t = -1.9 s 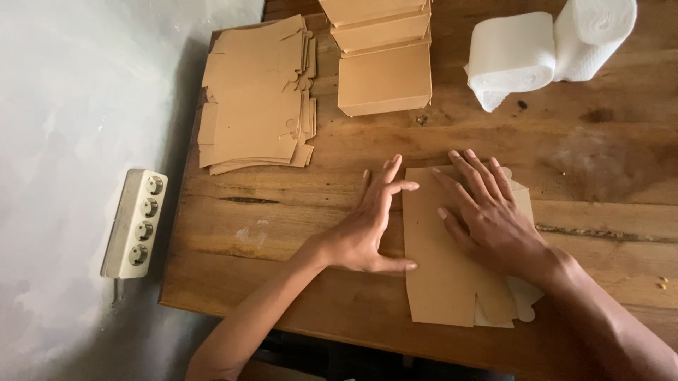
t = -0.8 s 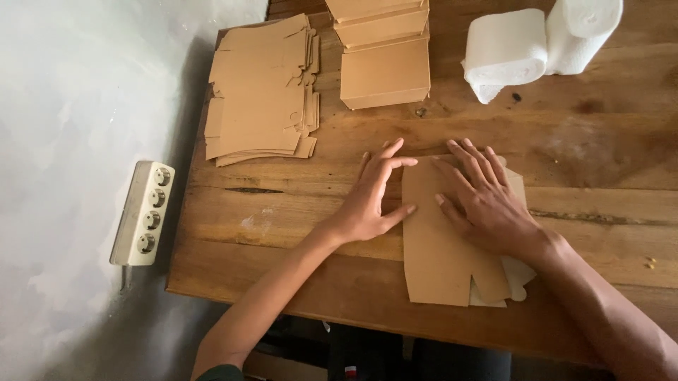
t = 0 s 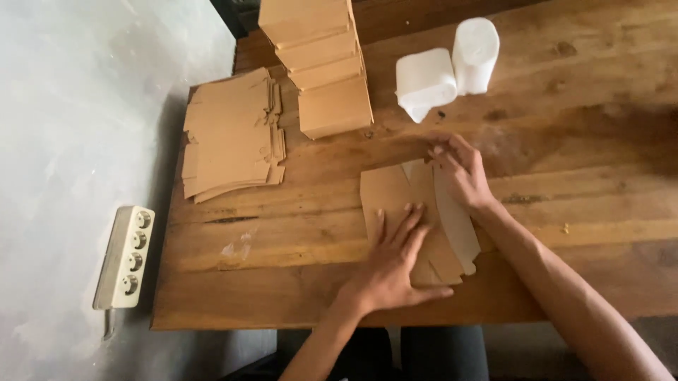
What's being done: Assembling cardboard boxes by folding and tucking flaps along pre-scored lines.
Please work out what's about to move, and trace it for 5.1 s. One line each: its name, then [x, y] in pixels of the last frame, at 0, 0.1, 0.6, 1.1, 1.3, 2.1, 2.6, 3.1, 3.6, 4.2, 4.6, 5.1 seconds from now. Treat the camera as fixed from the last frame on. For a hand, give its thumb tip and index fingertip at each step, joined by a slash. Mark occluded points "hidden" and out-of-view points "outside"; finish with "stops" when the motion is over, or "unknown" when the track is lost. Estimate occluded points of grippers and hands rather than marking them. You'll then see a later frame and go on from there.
brown fold-up cardboard box: [415, 224] [411, 223] [379, 200] [373, 203] [377, 219] [351, 206] [349, 182] stops
left hand: [452, 298]/[435, 226] [444, 297]/[429, 223] [400, 248]/[402, 242] [412, 214]/[367, 170] [396, 227]/[374, 169] [396, 270]/[403, 224] [375, 184]/[383, 190] [375, 188]/[384, 186] [381, 192]/[387, 191] [383, 194]/[388, 193] [385, 194]/[390, 195] [389, 202]/[391, 197]
right hand: [438, 148]/[429, 136] [441, 145]/[430, 135] [441, 172]/[433, 163] [434, 228]/[424, 214] [430, 261]/[426, 243] [437, 250]/[429, 222] [445, 198]/[415, 189] [405, 201]/[403, 194] [405, 202]/[404, 200] [402, 204]/[406, 200] stops

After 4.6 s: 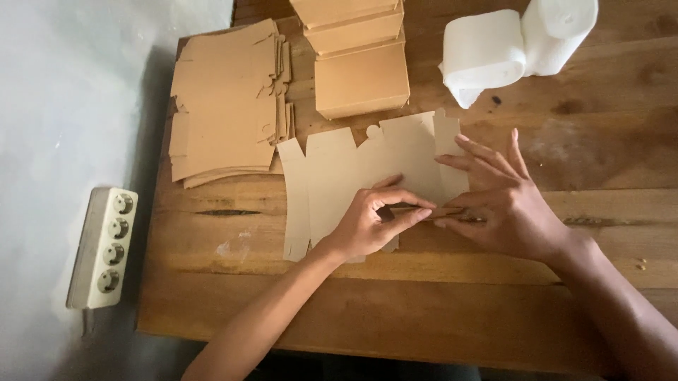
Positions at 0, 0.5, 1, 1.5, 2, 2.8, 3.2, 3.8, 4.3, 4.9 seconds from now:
brown fold-up cardboard box: [375, 183] [375, 184] [372, 191] [395, 236] [411, 251] [486, 187] [470, 162] [476, 164] [474, 173] [474, 173]
left hand: [428, 215]/[432, 213] [431, 223]/[434, 216] [430, 223]/[432, 214] [428, 320]/[448, 319] [345, 304]/[341, 309] [374, 209]/[390, 205] [384, 204]/[381, 201] [393, 210]/[389, 207] [403, 211]/[393, 203] [407, 214]/[390, 209]
right hand: [440, 224]/[440, 214] [441, 221]/[443, 220] [457, 225]/[440, 187] [489, 191]/[467, 189] [488, 324]/[465, 294] [419, 264]/[414, 220] [432, 207]/[426, 199] [449, 181]/[440, 195] [432, 194]/[419, 208] [430, 195]/[418, 212]

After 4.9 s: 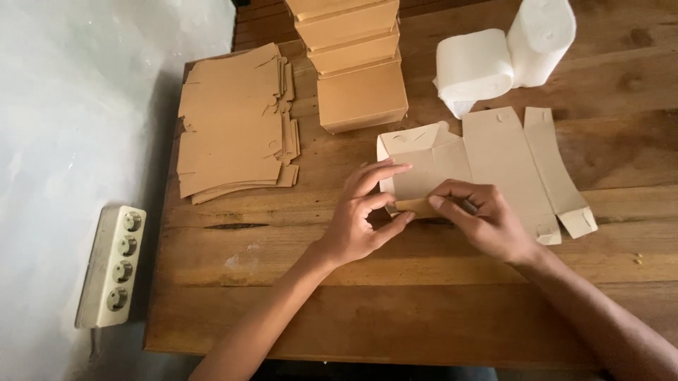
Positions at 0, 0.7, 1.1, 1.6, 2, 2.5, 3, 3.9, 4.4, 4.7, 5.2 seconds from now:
brown fold-up cardboard box: [475, 176] [477, 180] [476, 180] [474, 177] [473, 183] [465, 201] [460, 201] [452, 224] [449, 219] [450, 219] [450, 213]
left hand: [414, 217]/[397, 214] [410, 224]/[395, 221] [411, 231]/[401, 220] [400, 213]/[380, 221] [399, 216]/[381, 220] [412, 224]/[413, 226] [414, 221]/[414, 226] [408, 246]/[411, 247] [409, 248]/[411, 242] [410, 250]/[411, 248] [411, 241]/[411, 240]
right hand: [434, 199]/[424, 215] [428, 210]/[417, 215] [422, 228]/[415, 224] [485, 224]/[446, 188] [467, 234]/[457, 219] [441, 243]/[442, 234] [443, 242]/[445, 219] [427, 251]/[435, 240] [426, 247]/[431, 241] [419, 247]/[431, 248] [422, 255]/[419, 245]

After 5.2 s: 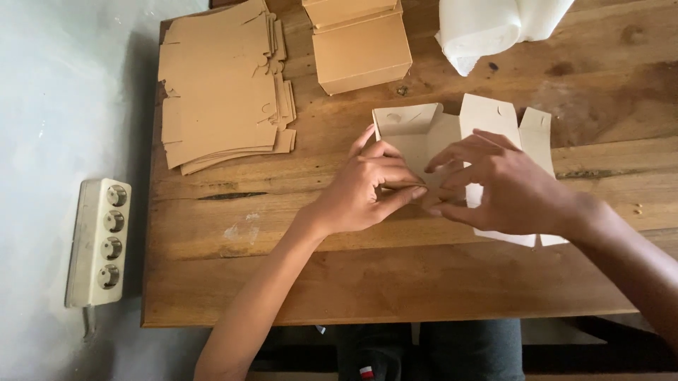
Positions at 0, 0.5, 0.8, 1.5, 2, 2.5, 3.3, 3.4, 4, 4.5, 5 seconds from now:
brown fold-up cardboard box: [462, 167] [463, 166] [462, 167] [469, 178] [486, 211] [488, 214] [431, 187] [423, 166] [454, 153] [444, 152] [445, 156]
left hand: [423, 197]/[420, 198] [426, 202]/[426, 201] [424, 204]/[423, 199] [427, 215]/[422, 202] [433, 244]/[431, 236] [428, 245]/[436, 241] [494, 226]/[469, 189] [490, 227]/[468, 200] [460, 167]/[447, 157] [473, 169]/[463, 161] [476, 188]/[460, 189]
right hand: [432, 212]/[428, 203] [442, 210]/[433, 201] [439, 213]/[434, 204] [441, 218]/[433, 216] [489, 136]/[457, 142] [487, 140]/[452, 142] [495, 202]/[486, 190] [483, 196]/[482, 183] [479, 145]/[466, 132] [484, 154]/[479, 132] [483, 165]/[471, 145]

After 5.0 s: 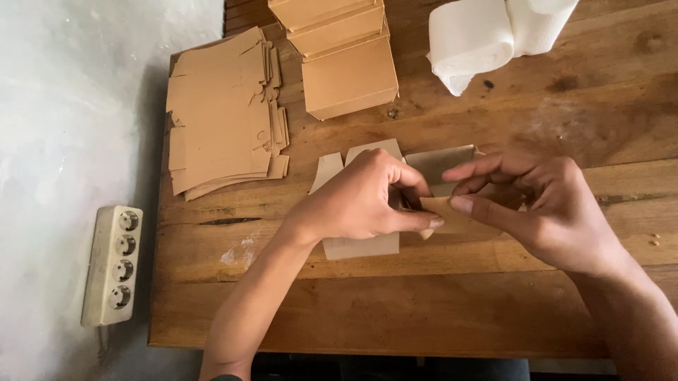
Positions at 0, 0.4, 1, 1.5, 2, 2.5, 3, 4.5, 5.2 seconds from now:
brown fold-up cardboard box: [415, 195] [414, 196] [406, 195] [403, 197] [405, 200] [392, 211] [398, 206] [428, 171] [419, 172]
left hand: [444, 231]/[429, 231] [448, 231]/[426, 235] [429, 234]/[419, 229] [431, 239]/[399, 230] [433, 242]/[387, 239] [412, 262]/[400, 250] [413, 245]/[406, 254] [374, 222]/[388, 224] [499, 106]/[479, 123]
right hand: [457, 203]/[447, 181] [450, 207]/[444, 181] [462, 201]/[448, 193] [471, 227]/[461, 220] [477, 231]/[464, 217] [464, 262]/[456, 255] [460, 261]/[441, 245] [505, 149]/[504, 117] [491, 148]/[496, 119]

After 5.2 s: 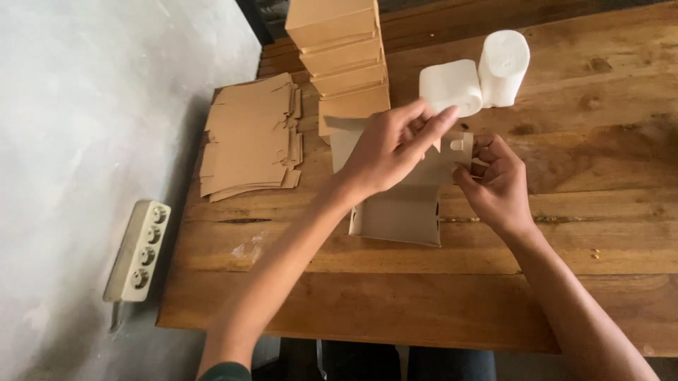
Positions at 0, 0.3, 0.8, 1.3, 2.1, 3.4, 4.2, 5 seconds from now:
brown fold-up cardboard box: [400, 178] [400, 180] [382, 179] [383, 181] [385, 177] [375, 168] [385, 157] [421, 166]
left hand: [447, 126]/[440, 141] [426, 159]/[423, 150] [419, 177]/[421, 173] [420, 178]/[420, 174] [421, 180]/[421, 170] [420, 176]/[412, 166] [420, 173]/[414, 162] [372, 162]/[358, 136]
right hand: [458, 166]/[462, 145] [453, 169]/[460, 147] [441, 177]/[442, 175] [438, 172]/[441, 168] [438, 173]/[435, 165] [419, 192]/[429, 175] [408, 199]/[446, 161] [473, 160]/[493, 118]

